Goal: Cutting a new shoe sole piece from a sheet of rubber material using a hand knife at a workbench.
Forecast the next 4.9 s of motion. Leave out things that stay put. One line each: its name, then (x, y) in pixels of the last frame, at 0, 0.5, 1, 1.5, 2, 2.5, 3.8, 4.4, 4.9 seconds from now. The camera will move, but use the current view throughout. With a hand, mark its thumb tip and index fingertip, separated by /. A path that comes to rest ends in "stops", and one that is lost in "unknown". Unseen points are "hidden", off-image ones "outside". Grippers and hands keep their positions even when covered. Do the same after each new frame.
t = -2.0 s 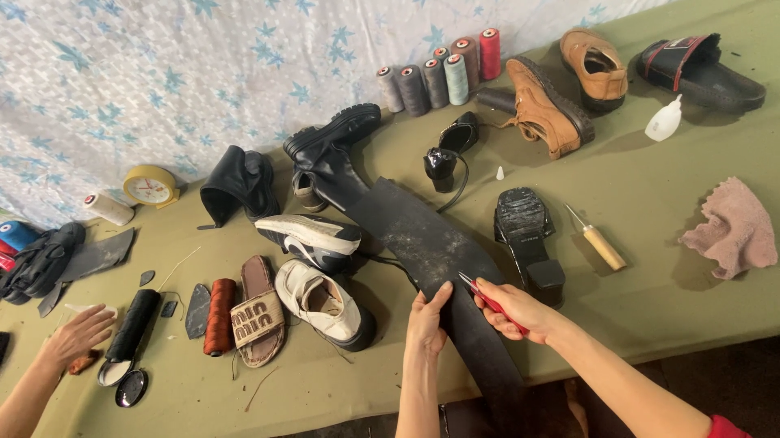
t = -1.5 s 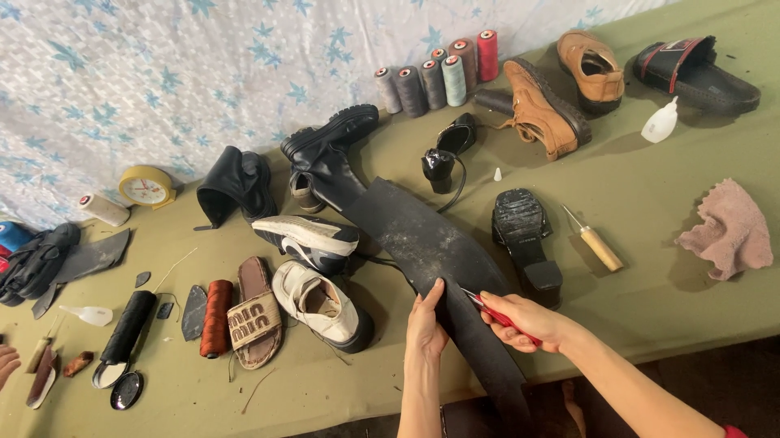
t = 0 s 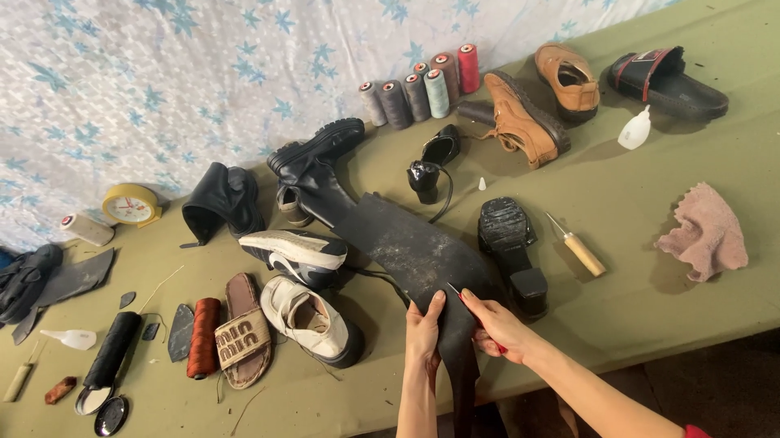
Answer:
left hand: (440, 290)/(439, 283) (440, 293)/(440, 286) (442, 291)/(443, 292) (443, 292)/(444, 294) (437, 291)/(416, 302) (447, 298)/(444, 300) stops
right hand: (460, 290)/(474, 323) (457, 291)/(474, 326) (455, 292)/(454, 322) (457, 294)/(452, 322) (457, 293)/(464, 327) (454, 292)/(452, 310) (455, 293)/(452, 302) stops

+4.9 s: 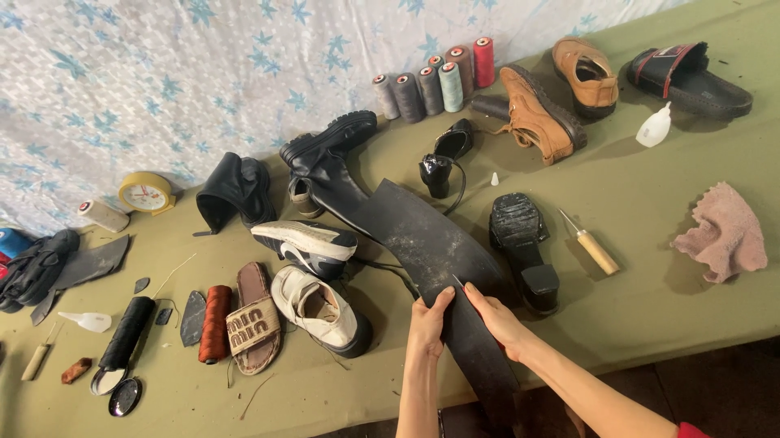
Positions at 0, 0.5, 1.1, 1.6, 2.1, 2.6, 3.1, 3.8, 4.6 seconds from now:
black rubber sheet: (439, 259) (438, 259) (426, 259) (416, 256) (423, 256) (403, 251) stops
red-handled thread snips: (474, 301) (472, 301) (502, 283) (490, 257) (500, 251) (563, 238) (552, 243) (499, 276) (503, 287)
black block-heeled sandal: (523, 247) (523, 247) (523, 247) (523, 247) (523, 247) (526, 251) (524, 259) (493, 318) (498, 331)
left hand: (452, 286)/(454, 291) (450, 290)/(454, 291) (426, 277)/(425, 288) (419, 272)/(424, 283) (430, 285)/(428, 281) (413, 275)/(405, 266) (417, 266)/(404, 258) (415, 260)/(397, 254) (414, 262)/(398, 262)
right hand: (467, 284)/(464, 295) (466, 288)/(464, 293) (496, 280)/(499, 302) (475, 271)/(470, 259) (491, 267)/(487, 257) (538, 241)/(546, 237) (530, 250)/(535, 249) (483, 289)/(480, 266) (489, 301)/(483, 278)

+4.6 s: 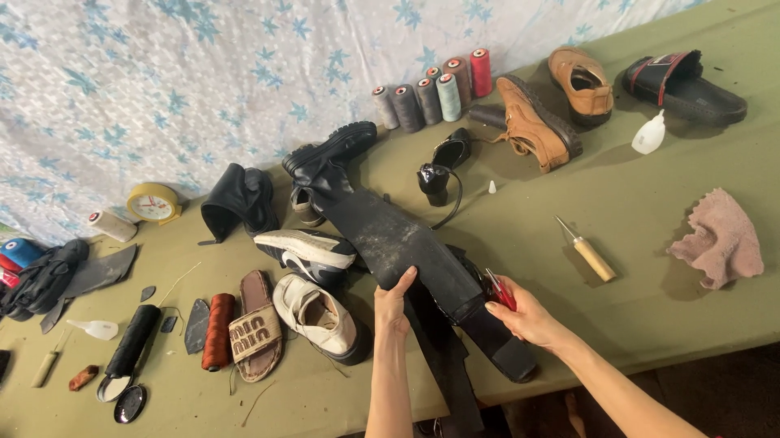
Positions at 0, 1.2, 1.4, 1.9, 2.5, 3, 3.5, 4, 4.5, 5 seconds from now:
black rubber sheet: (402, 252) (409, 257) (409, 257) (411, 258) (408, 259) (413, 258) stops
left hand: (415, 267)/(400, 268) (406, 283)/(399, 283) (415, 276)/(405, 277) (426, 278)/(411, 273) (426, 282)/(407, 271) (430, 279)/(414, 268) (436, 278)/(415, 264) (433, 274)/(418, 263) (425, 279)/(415, 276) (423, 278)/(410, 277)
right hand: (490, 306)/(484, 283) (467, 310)/(474, 266) (470, 310)/(474, 269) (472, 307)/(473, 265) (478, 301)/(475, 266) (486, 295)/(484, 262) (479, 300)/(484, 260) (482, 304)/(489, 263) (483, 315)/(488, 268) (484, 313)/(490, 273)

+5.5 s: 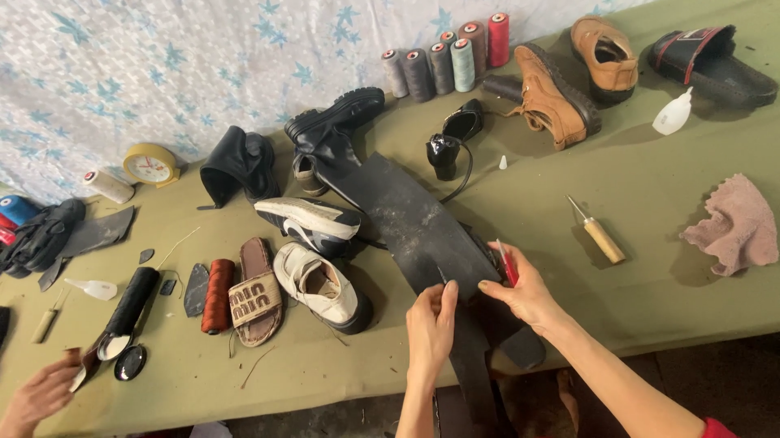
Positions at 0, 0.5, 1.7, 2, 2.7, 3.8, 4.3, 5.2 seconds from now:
black rubber sheet: (427, 243) (436, 239) (432, 235) (432, 233) (423, 253) (389, 245) (418, 246) (418, 267)
red-handled thread snips: (508, 266) (518, 268) (530, 261) (557, 245) (564, 241) (551, 205) (555, 209) (550, 220)
black block-heeled sandal: (503, 324) (507, 327) (528, 306) (538, 278) (536, 272) (544, 289) stops
left hand: (453, 284)/(453, 293) (469, 286)/(455, 293) (418, 266)/(409, 274) (421, 243)/(402, 253) (377, 217)/(378, 207) (344, 221)/(376, 210) (379, 234)/(384, 214) (478, 263)/(486, 267)
right hand: (480, 283)/(488, 247) (488, 282)/(496, 250) (512, 274)/(514, 253) (537, 253)/(542, 236) (543, 243)/(546, 238) (516, 212)/(524, 218) (529, 227)/(538, 217) (519, 227)/(520, 222)

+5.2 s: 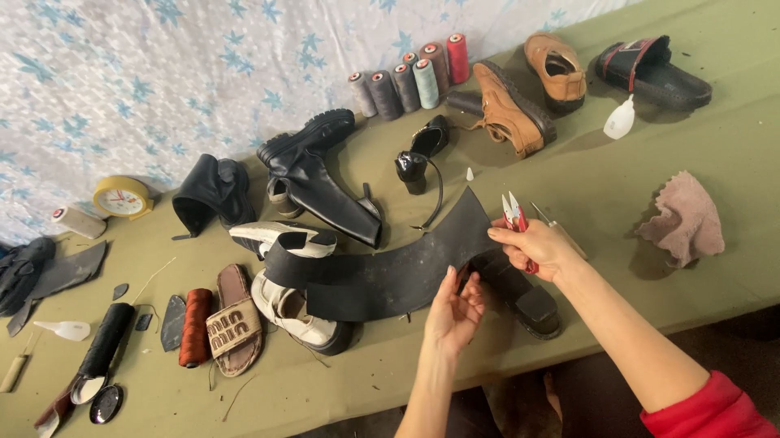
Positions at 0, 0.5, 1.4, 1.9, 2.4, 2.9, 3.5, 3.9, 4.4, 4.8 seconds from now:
red-handled thread snips: (517, 223) (539, 241) (524, 258) (522, 261) (525, 261) (525, 262) (522, 259) (520, 262) (518, 266) (513, 269)
black block-heeled sandal: (517, 290) (517, 290) (507, 281) (503, 292) (505, 291) (505, 293) (506, 296) (503, 294) (499, 299) (494, 303)
left hand: (453, 269)/(461, 273) (457, 259)/(457, 261) (441, 259)/(442, 266) (452, 266)/(448, 267) (458, 270)/(451, 265) (460, 268)/(450, 261) (461, 271)/(450, 283) (467, 270)/(457, 281) (461, 271)/(450, 256) (459, 270)/(445, 256)
right hand: (489, 232)/(490, 227) (518, 257)/(529, 254) (501, 277)/(510, 274) (492, 277)/(498, 267) (491, 274)/(498, 266) (491, 278)/(514, 281) (494, 267)/(508, 274) (494, 265)/(511, 281) (491, 266)/(503, 279) (487, 271)/(496, 282)

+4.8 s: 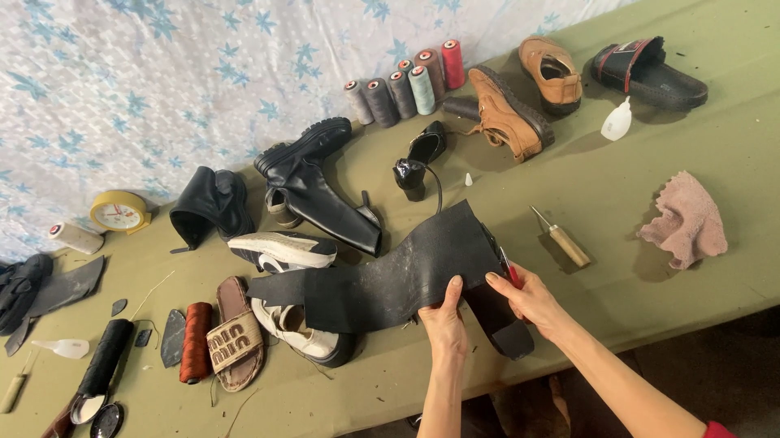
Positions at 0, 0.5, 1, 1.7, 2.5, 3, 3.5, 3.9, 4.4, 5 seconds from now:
red-handled thread snips: (512, 273) (515, 274) (522, 255) (524, 255) (523, 254) (511, 217) (499, 209) (492, 207) (491, 206) (501, 207)
black block-heeled sandal: (494, 308) (492, 309) (497, 314) (496, 315) (497, 319) (497, 322) (501, 325) (505, 328) (508, 326) (510, 320)
left hand: (458, 276)/(444, 262) (459, 277)/(452, 268) (465, 280)/(449, 266) (464, 283)/(449, 268) (466, 285)/(452, 273) (469, 285)/(455, 270) (460, 281)/(461, 279) (467, 281)/(465, 276) (469, 281)/(472, 278) (464, 289)/(462, 288)
right hand: (486, 276)/(495, 286) (491, 273)/(520, 291) (493, 269)/(507, 266) (495, 269)/(498, 254) (497, 271)/(501, 252) (482, 223)/(482, 220) (473, 224)/(484, 218) (482, 225)/(470, 224) (481, 224)/(465, 226) (487, 224)/(473, 220)

